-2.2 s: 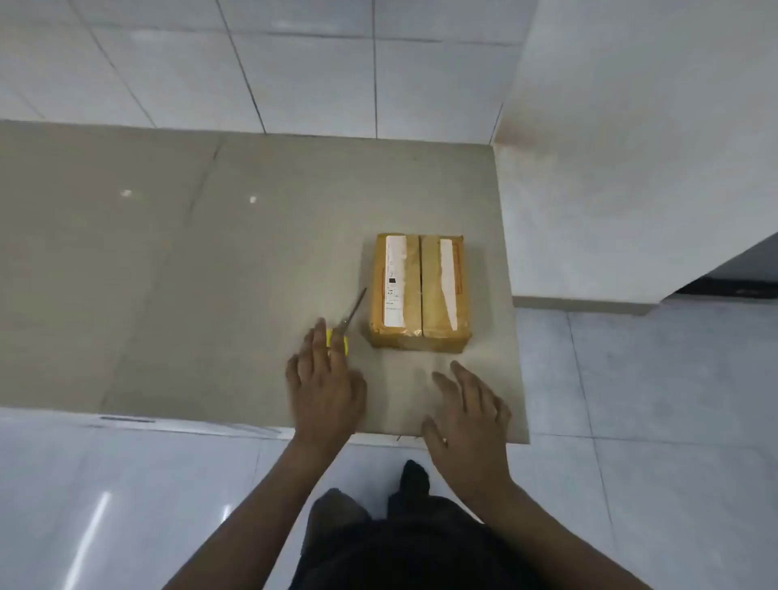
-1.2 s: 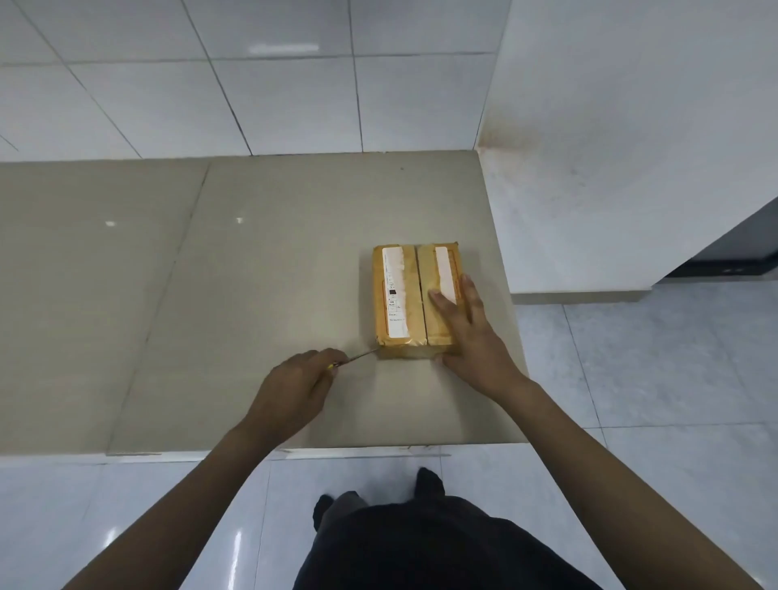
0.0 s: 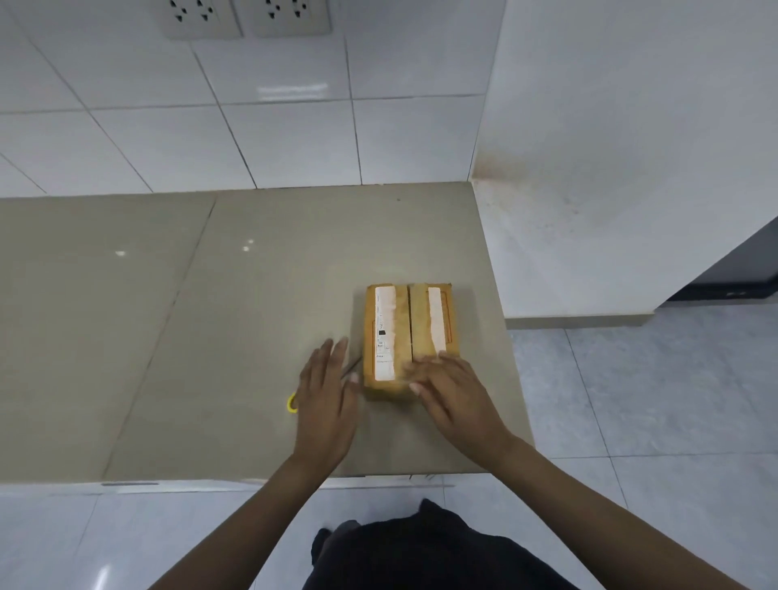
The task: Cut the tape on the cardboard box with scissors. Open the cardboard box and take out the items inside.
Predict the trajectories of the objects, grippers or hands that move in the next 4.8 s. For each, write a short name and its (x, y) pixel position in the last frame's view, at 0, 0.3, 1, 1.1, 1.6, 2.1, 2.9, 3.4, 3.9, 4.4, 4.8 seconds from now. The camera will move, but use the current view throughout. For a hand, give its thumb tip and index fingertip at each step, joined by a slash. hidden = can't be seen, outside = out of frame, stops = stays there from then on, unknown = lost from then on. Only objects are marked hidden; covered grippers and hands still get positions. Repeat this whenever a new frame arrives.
brown cardboard box: (410, 337) (408, 352) (410, 350) (410, 351) (410, 352) (405, 353) (410, 353) (412, 354) (407, 348) (412, 348) (394, 341)
small dark rectangular package: hidden hidden hidden hidden hidden hidden hidden (394, 341) (394, 341) (397, 319) (314, 438)
strip of clear tape: (410, 359) (437, 334) (569, 273) (558, 285) hidden hidden hidden hidden hidden hidden hidden
left hand: (351, 374)/(343, 341) (417, 345)/(388, 306) (434, 359)/(398, 318) (434, 360)/(398, 319) (436, 361)/(397, 317) (387, 377)/(361, 303) (363, 343)/(357, 324) (395, 411)/(364, 317) (393, 408)/(361, 317) (395, 413)/(355, 323) (290, 471)/(280, 428)
right hand: (412, 385)/(405, 373) (464, 323)/(457, 328) (590, 292)/(582, 287) (572, 309)/(564, 302) (460, 383)/(468, 367) (399, 362)/(439, 307) (462, 336)/(446, 345) (454, 333)/(433, 298) (396, 313)/(431, 283) (398, 336)/(414, 314) (325, 468)/(335, 434)

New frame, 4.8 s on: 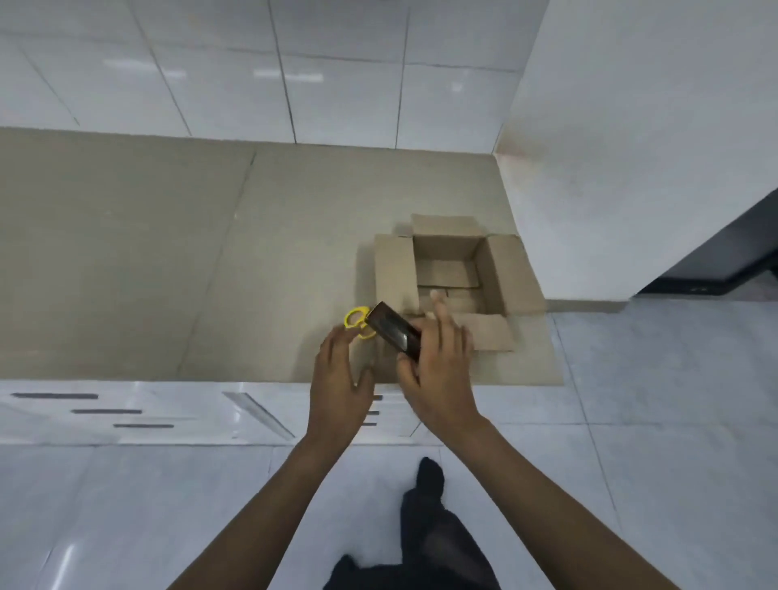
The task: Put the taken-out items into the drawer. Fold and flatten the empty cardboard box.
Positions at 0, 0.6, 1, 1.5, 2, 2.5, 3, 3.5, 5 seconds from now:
yellow-handled scissors: (361, 320) (361, 320) (361, 320) (361, 320) (361, 320) (361, 320) (361, 320) (390, 294) (336, 260)
brown cardboard box: (455, 280) (455, 280) (455, 280) (455, 280) (455, 280) (455, 280) (455, 280) (453, 255) (450, 260)
small dark rectangular package: (396, 330) (363, 348) (364, 347) (361, 359) (360, 418) hidden hidden hidden hidden
white drawer with bar handle: (374, 397) (374, 397) (341, 391) (340, 428) (333, 436) (331, 417) (344, 394) (362, 393) (362, 393)
left hand: (367, 364)/(359, 328) (341, 397)/(353, 401) (313, 392)/(346, 391) (303, 451)/(343, 449) (307, 465)/(340, 466) (308, 432)/(340, 432) (318, 387)/(349, 382) (388, 327)/(379, 295) (317, 282)/(332, 262)
right hand: (407, 354)/(412, 330) (373, 361)/(376, 333) (373, 358)/(379, 332) (373, 371)/(375, 348) (379, 432)/(370, 409) (368, 403)/(385, 351) (367, 396)/(381, 347) (465, 336)/(457, 307) (461, 266)/(468, 210)

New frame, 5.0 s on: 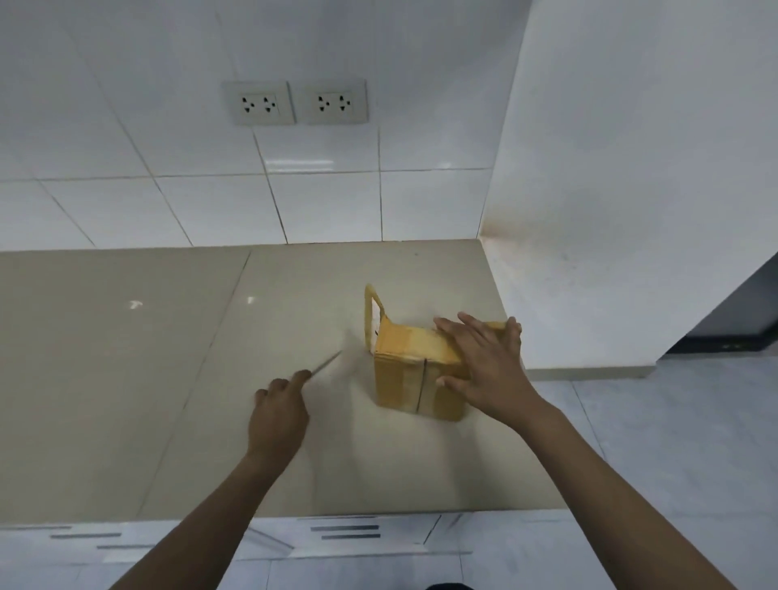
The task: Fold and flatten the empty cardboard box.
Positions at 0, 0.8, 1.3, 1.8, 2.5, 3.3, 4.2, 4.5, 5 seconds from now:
yellow-handled scissors: (310, 372) (359, 350) (382, 350) (382, 349) (367, 410) (357, 438) stops
strip of clear tape: (419, 382) (419, 382) (419, 382) (419, 382) (419, 382) (421, 389) (573, 437) hidden hidden
left hand: (289, 399)/(307, 373) (321, 353)/(354, 336) (350, 353)/(370, 343) (358, 351)/(369, 344) (370, 420)/(354, 368) (426, 359)/(417, 319) (436, 368)/(413, 334) stops
right hand: (435, 378)/(436, 319) (439, 378)/(434, 319) (439, 379)/(434, 322) (439, 378)/(434, 320) (444, 382)/(436, 326) (432, 389)/(436, 390) (554, 435)/(577, 433) (556, 451)/(597, 448) (536, 438)/(611, 449)

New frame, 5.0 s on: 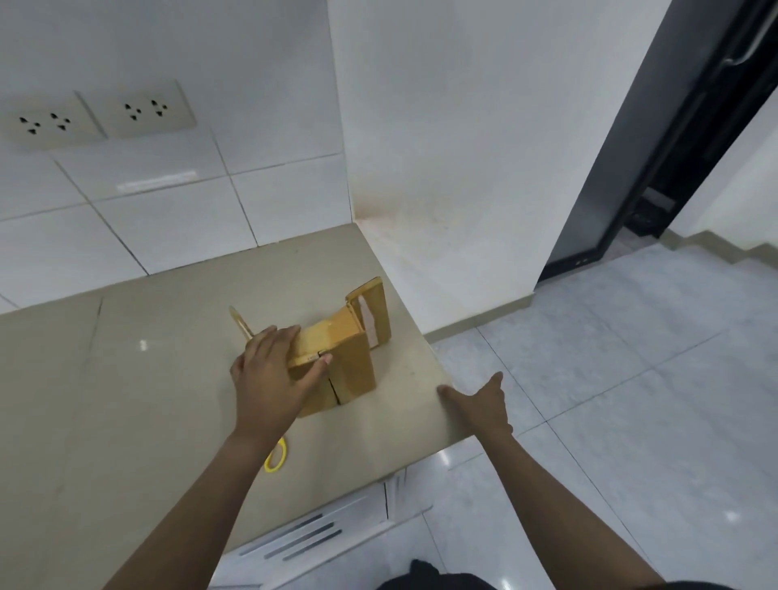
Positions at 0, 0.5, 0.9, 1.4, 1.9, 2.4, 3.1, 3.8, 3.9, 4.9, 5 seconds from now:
brown cardboard box: (323, 360) (325, 355) (309, 361) (287, 364) (288, 381) (315, 409) (317, 408) (326, 397) (340, 403) (559, 357) (574, 344)
left hand: (325, 355)/(298, 331) (339, 383)/(267, 315) (257, 422)/(262, 365) (316, 401)/(257, 330) (292, 443)/(258, 372) (304, 472)/(287, 429) (248, 407)/(208, 406) (252, 399)/(218, 387) (261, 409)/(228, 392) (478, 348)/(464, 342) (498, 338)/(482, 331)
right hand: (437, 385)/(498, 372) (328, 380)/(367, 328) (379, 342)/(355, 328) (327, 329)/(320, 324) (339, 400)/(314, 378) (331, 439)/(328, 428) (373, 363)/(394, 339) (391, 359)/(405, 322) (405, 365)/(420, 325) (621, 331)/(627, 293) (635, 319)/(640, 284)

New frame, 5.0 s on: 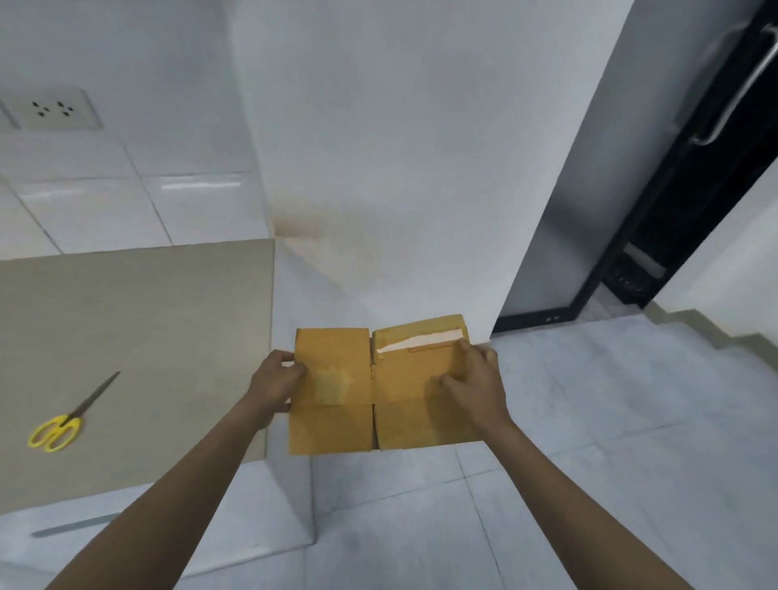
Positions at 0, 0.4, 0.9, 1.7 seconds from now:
brown cardboard box: (378, 387) (407, 361) (399, 342) (388, 389)
left hand: (301, 366)/(298, 357) (343, 345)/(336, 343) (355, 331)/(348, 334) (366, 382)/(363, 383)
right hand: (440, 372)/(462, 338) (453, 343)/(468, 321) (429, 324)/(441, 321) (406, 378)/(412, 372)

